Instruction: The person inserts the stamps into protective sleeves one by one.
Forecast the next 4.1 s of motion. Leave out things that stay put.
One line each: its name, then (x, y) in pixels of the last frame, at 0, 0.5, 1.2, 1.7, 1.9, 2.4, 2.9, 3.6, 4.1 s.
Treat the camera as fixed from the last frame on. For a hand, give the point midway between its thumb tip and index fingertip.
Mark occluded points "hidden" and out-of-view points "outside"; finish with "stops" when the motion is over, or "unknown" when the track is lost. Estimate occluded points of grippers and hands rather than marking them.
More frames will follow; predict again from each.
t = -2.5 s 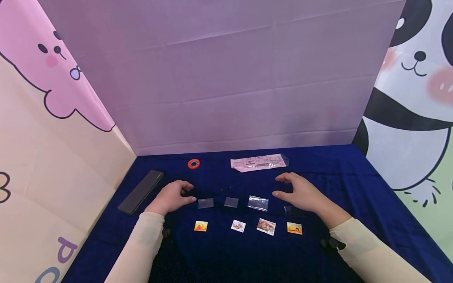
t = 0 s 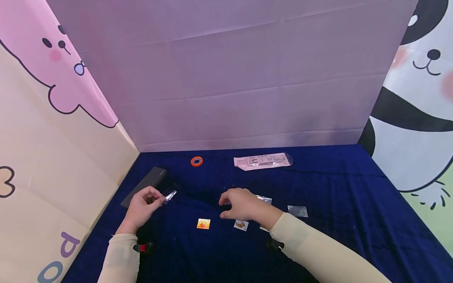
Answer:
clear plastic stamp sleeve: (170, 195) (165, 193) (161, 190) (161, 190) (161, 189) (166, 182) (178, 165) (216, 153) (233, 154)
yellow-orange stamp: (203, 224) (203, 224) (203, 223) (204, 223) (207, 217) (226, 199) (242, 183) (261, 167) (272, 161)
left hand: (175, 196) (172, 191) (167, 189) (167, 189) (167, 188) (171, 180) (183, 163) (217, 149) (234, 153)
right hand: (229, 208) (219, 215) (219, 220) (220, 217) (224, 212) (242, 197) (256, 182) (272, 163) (282, 156)

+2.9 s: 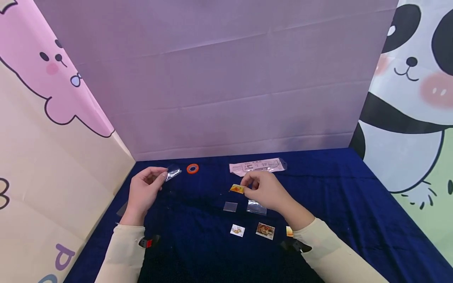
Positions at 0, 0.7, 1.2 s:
clear plastic stamp sleeve: (173, 173) (210, 160) (226, 160)
yellow-orange stamp: (237, 189) (254, 172) (265, 166)
left hand: (178, 171) (211, 156) (228, 159)
right hand: (251, 187) (265, 168) (275, 160)

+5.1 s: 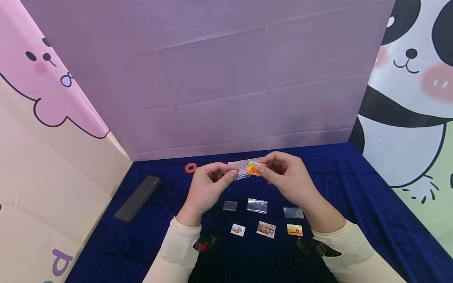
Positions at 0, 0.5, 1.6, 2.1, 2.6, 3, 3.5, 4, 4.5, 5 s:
yellow-orange stamp: (254, 168) (254, 169) (253, 172) (251, 169) (249, 170) (247, 172) (247, 174) (246, 174) stops

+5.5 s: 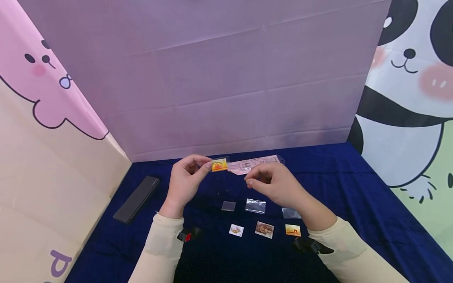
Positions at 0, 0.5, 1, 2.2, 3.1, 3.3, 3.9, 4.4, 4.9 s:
clear plastic stamp sleeve: (220, 164) (208, 176) (202, 190) (197, 201) (198, 205) stops
yellow-orange stamp: (219, 164) (207, 176) (201, 190) (196, 201) (198, 205) stops
white stamp with small picture: (236, 230) (236, 230) (236, 230) (236, 230) (235, 231) (235, 230) (236, 228) (245, 202) (254, 186)
left hand: (221, 162) (210, 173) (206, 185) (200, 197) (201, 199) (200, 199) (199, 197) (208, 195) (229, 194)
right hand: (255, 181) (254, 195) (250, 209) (246, 226) (245, 226) (245, 226) (247, 226) (255, 201) (266, 183)

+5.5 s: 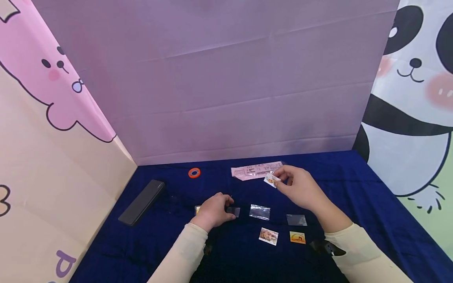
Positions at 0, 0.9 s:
small clear plastic stamp sleeve: (233, 211) (231, 192)
left hand: (243, 208) (237, 188)

